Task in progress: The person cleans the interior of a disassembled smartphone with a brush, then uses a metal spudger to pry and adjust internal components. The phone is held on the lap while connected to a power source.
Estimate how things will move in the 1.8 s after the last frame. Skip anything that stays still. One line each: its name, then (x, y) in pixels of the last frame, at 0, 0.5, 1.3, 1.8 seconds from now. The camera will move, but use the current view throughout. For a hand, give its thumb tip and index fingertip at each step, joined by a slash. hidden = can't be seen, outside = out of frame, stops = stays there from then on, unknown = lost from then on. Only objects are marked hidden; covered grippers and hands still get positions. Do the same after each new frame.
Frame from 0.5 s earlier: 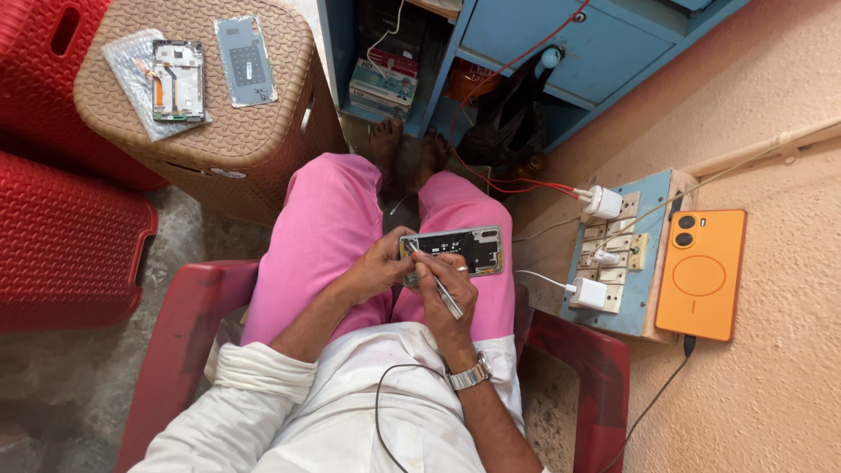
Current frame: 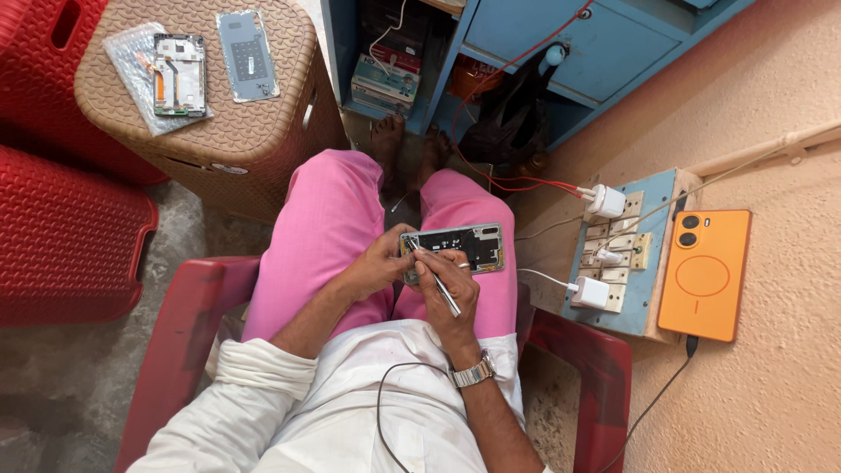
disassembled smartphone: (455, 252) (455, 253) (456, 253) (454, 269)
slim metal spudger: (436, 280) (437, 280) (448, 280) (481, 269)
right hand: (419, 266)/(419, 251) (418, 266)/(419, 250) (430, 262)/(425, 248) (470, 250)/(472, 237)

